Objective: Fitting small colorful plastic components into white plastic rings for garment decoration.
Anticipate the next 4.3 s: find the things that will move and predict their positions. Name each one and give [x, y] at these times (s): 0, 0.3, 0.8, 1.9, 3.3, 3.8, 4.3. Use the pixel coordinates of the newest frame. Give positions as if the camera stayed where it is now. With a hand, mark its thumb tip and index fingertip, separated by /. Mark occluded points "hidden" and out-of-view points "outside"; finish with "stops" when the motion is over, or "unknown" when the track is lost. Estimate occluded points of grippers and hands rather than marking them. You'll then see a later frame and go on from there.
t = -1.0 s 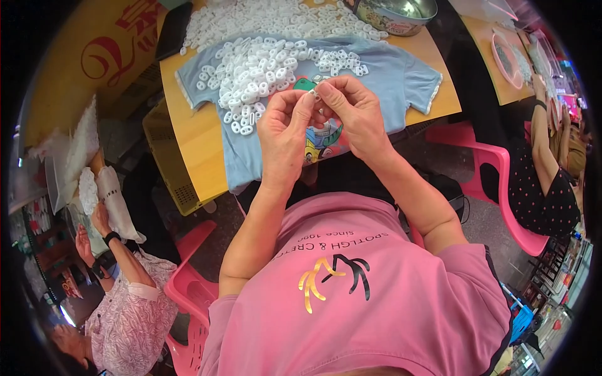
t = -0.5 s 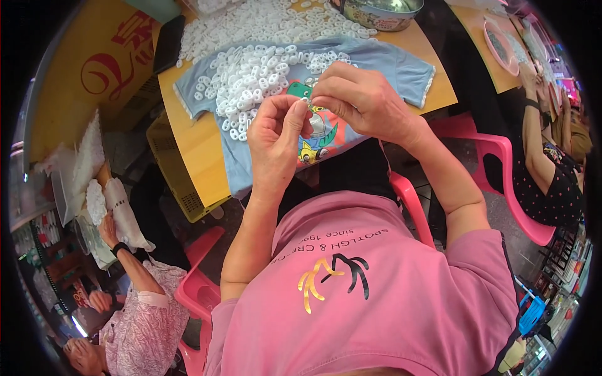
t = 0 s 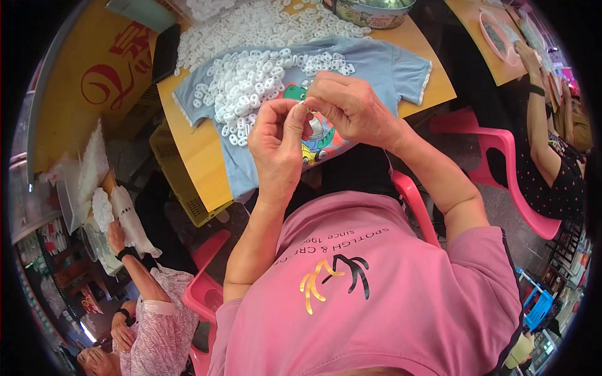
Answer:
small white plastic ring: [303, 102] [300, 98] [293, 124] [259, 125] hidden hidden hidden
small white plastic ring: hidden hidden hidden hidden [273, 107] [270, 105] [259, 139]
left hand: [302, 106]/[301, 108] [298, 100]/[299, 103] [292, 129]/[293, 131] [255, 130]/[258, 130] [266, 115]/[271, 118] [270, 116]/[272, 117] [253, 144]/[273, 121]
right hand: [309, 105]/[317, 102] [308, 98]/[314, 95] [299, 126]/[306, 123] [287, 105]/[285, 95] [280, 107]/[274, 99] [280, 106]/[274, 99] [269, 134]/[263, 97]

